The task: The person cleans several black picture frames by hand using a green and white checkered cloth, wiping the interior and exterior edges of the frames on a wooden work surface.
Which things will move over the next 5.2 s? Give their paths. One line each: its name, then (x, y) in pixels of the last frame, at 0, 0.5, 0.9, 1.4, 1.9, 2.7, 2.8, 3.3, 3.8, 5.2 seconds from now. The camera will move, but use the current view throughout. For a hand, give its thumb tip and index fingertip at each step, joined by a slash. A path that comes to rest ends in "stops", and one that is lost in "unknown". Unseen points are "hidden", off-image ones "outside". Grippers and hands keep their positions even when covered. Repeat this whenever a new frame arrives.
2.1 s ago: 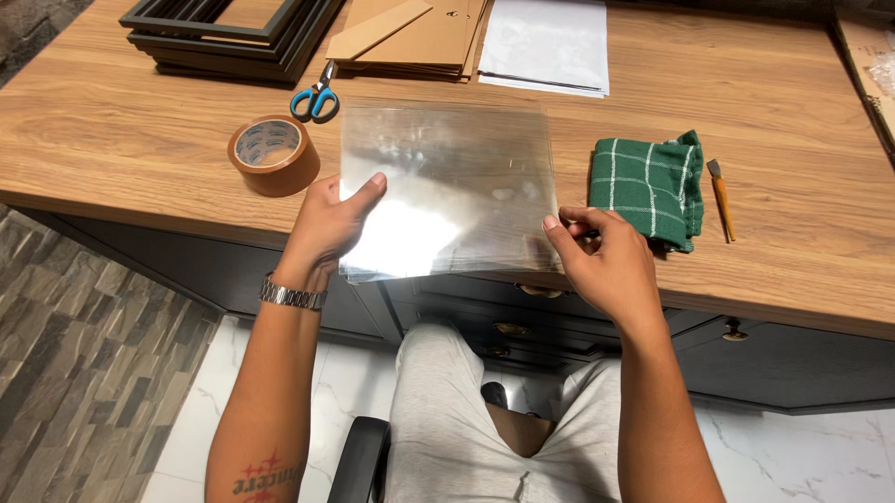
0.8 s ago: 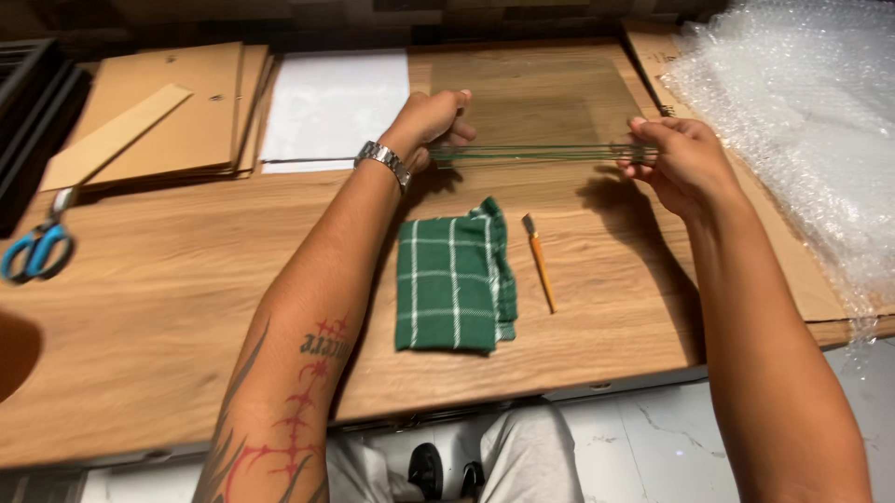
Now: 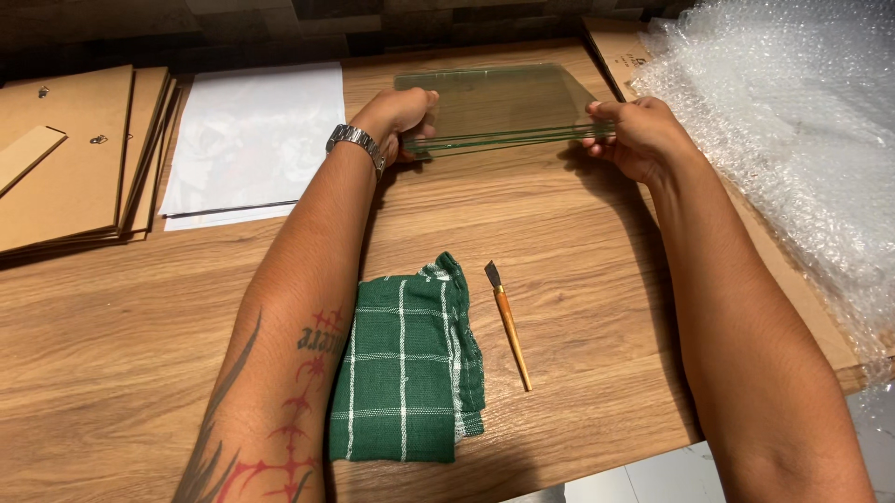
stack of glass panes: (501, 106) (499, 108) (499, 120) (497, 125) (499, 121) (500, 122) (499, 122) (503, 120) stops
left hand: (430, 105)/(434, 106) (483, 161)/(428, 134) (479, 178)/(404, 122) (478, 123)/(426, 149) (431, 132)/(413, 126) (446, 145)/(422, 129) (446, 147)/(424, 131) (467, 153)/(428, 125) (467, 158)/(446, 135) outside
right hand: (590, 106)/(592, 115) (591, 113)/(591, 119) (595, 131)/(584, 133) (585, 135)/(599, 142) (582, 135)/(612, 130) (582, 148)/(601, 147) (589, 148)/(603, 148) (585, 138)/(596, 136) (588, 133)/(614, 124) (323, 426)/(318, 392)

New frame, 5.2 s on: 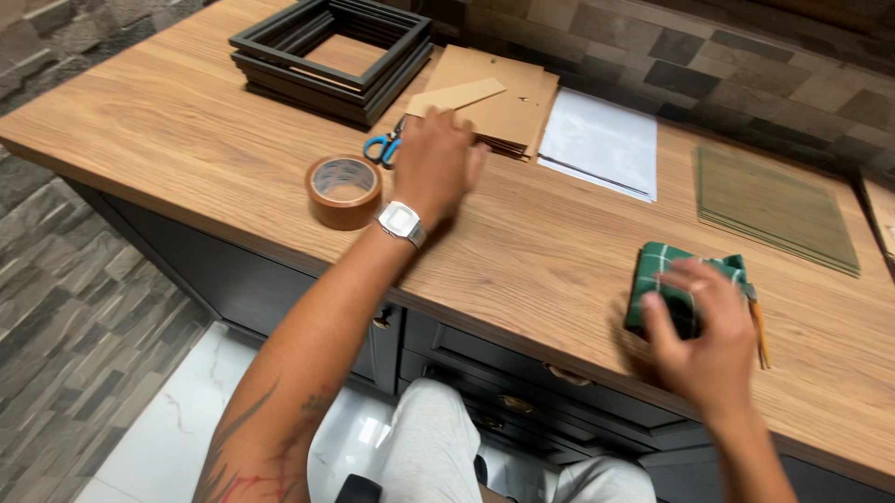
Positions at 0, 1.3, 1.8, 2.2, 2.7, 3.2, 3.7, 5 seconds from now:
black picture frame: (331, 39) (327, 38) outside (519, 130) (529, 212) (484, 282) (504, 278) (500, 227)
green and white checkered cloth: (682, 286) (682, 286) (682, 286) (682, 286) (682, 286) (682, 286) (695, 283) (695, 316)
left hand: (490, 150)/(467, 136) (388, 71)/(357, 68) (428, 47)/(410, 59) (556, 281)/(536, 262) (604, 420)/(587, 353) (438, 316)/(457, 300) (419, 305)/(445, 282) (456, 317)/(471, 264)
right hand: (655, 294)/(666, 273) (523, 314)/(532, 288) (525, 312)/(535, 290) (602, 298)/(595, 261) (635, 360)/(637, 341) (633, 395)/(632, 373) (624, 300)/(688, 274) (698, 368)/(701, 322)

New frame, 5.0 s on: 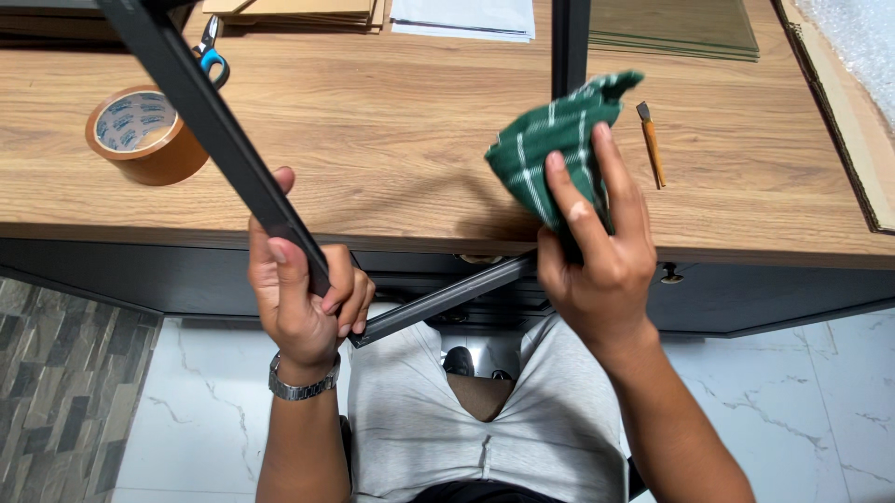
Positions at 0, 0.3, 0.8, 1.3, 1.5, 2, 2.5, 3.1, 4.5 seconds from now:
black picture frame: (399, 126) (414, 154) (471, 235) (469, 246) (488, 256) (496, 261) (481, 258) (495, 216) (472, 194)
green and white checkered cloth: (559, 156) (580, 204) (640, 146) (755, 152) (706, 156) (634, 241) (635, 228) (632, 162) (628, 158)
left hand: (276, 245)/(286, 178) (278, 262)/(288, 192) (328, 281)/(353, 231) (330, 292)/(351, 244) (345, 284)/(370, 241) (352, 282)/(374, 240) (354, 274)/(382, 244) (356, 168)/(371, 172) (385, 116)/(358, 103)
right hand: (568, 211)/(552, 161) (547, 238)/(643, 181) (648, 153)/(653, 133) (771, 189)/(826, 177) (758, 156)/(766, 113) (633, 227)/(636, 203) (607, 242)/(621, 217) (620, 152)/(673, 85) (621, 162)/(628, 98)

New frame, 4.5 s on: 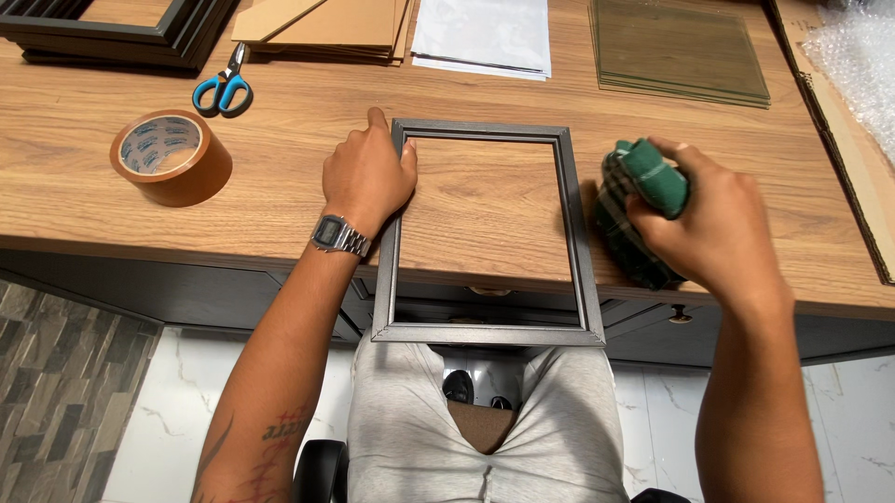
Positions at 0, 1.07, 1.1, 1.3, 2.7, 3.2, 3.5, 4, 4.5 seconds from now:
green and white checkered cloth: (643, 203) (563, 183) (568, 197) (586, 252) (599, 312) (552, 355) (632, 364) (466, 364) (412, 320)
left hand: (404, 148)/(377, 134) (400, 191)/(403, 155) (400, 191)/(403, 155) (400, 192)/(402, 153) (397, 189)/(400, 153) stops
right hand: (637, 207)/(645, 145) (585, 218)/(563, 180) (588, 230)/(565, 192) (617, 298)/(581, 234) (637, 349)/(588, 292) (555, 372)/(508, 328) (636, 389)/(580, 343) (455, 385)/(418, 339) (414, 328)/(372, 306)

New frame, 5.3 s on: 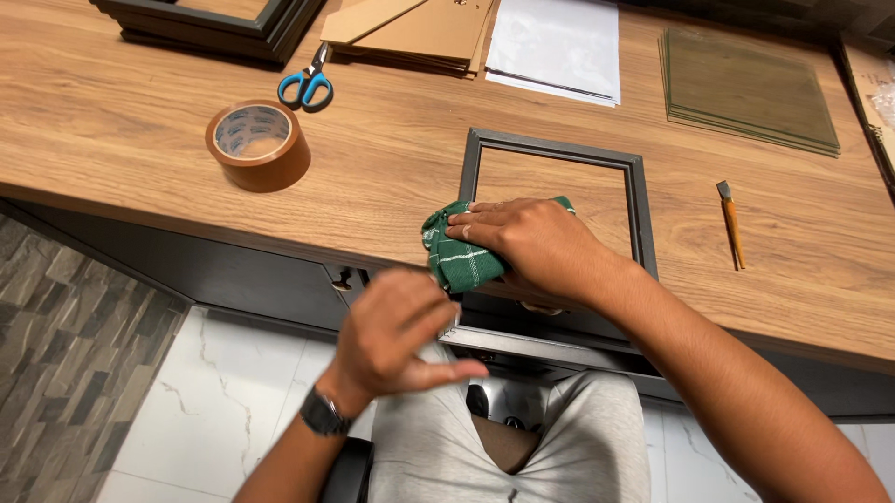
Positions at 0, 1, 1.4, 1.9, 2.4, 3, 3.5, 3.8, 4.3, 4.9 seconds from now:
black picture frame: (550, 240) (547, 232) (540, 227) (543, 228) (540, 226) (542, 224) (542, 222) (542, 223) (536, 206) (778, 163)
green and white checkered cloth: (478, 245) (472, 193) (469, 152) (536, 136) (492, 133) (616, 217) (574, 324) (513, 351) (565, 334) (870, 326)
left hand: (486, 360)/(457, 309) (477, 331)/(472, 315) (473, 302)/(461, 247) (468, 276)/(460, 252) (468, 275)/(462, 253) (456, 270)/(461, 251) (458, 270)/(461, 251) (456, 271)/(458, 249) (477, 253)/(471, 226) (596, 312)/(594, 271)
right hand: (498, 256)/(458, 240) (498, 215)/(462, 195) (482, 180)/(467, 162) (558, 156)/(538, 151) (497, 135)/(482, 127) (644, 235)/(632, 242) (571, 342)/(558, 301) (498, 363)/(472, 329) (548, 326)/(530, 299) (824, 311)/(893, 334)

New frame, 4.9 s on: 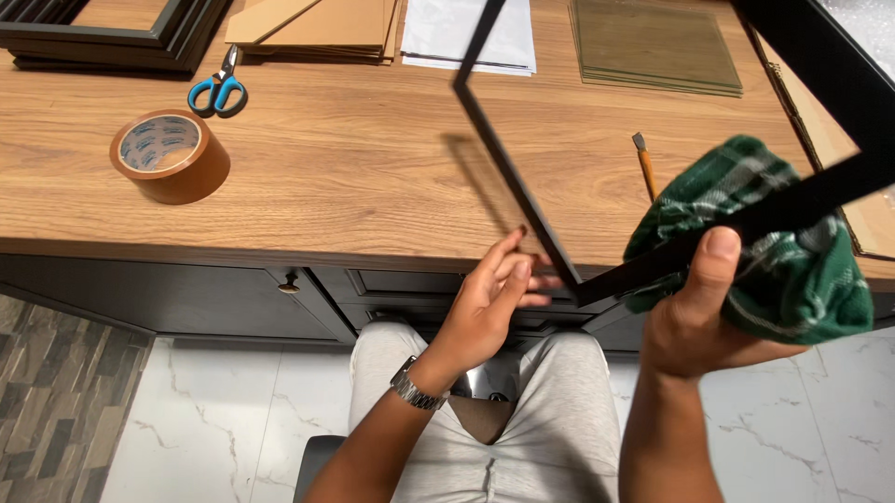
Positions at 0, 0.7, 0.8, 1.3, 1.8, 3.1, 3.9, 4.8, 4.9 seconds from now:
black picture frame: (657, 105) (511, 173) (505, 191) (492, 209) stops
green and white checkered cloth: (748, 240) (652, 320) (639, 336) (619, 338) (713, 325) (703, 290) (575, 365) (631, 362) (633, 357)
left hand: (528, 272)/(528, 235) (406, 247)/(402, 207) (400, 253)/(397, 218) (401, 254)/(394, 229) (426, 350)/(387, 228) (424, 347)/(396, 215) (590, 317)/(569, 346) (609, 421)/(622, 318) (607, 404)/(620, 311)
right hand: (709, 234)/(768, 245) (649, 293)/(658, 276) (632, 310)/(636, 299) (607, 315)/(614, 322) (697, 317)/(705, 311) (742, 285)/(746, 268) (633, 349)/(617, 304) (676, 295)/(657, 287) (680, 290)/(661, 281)

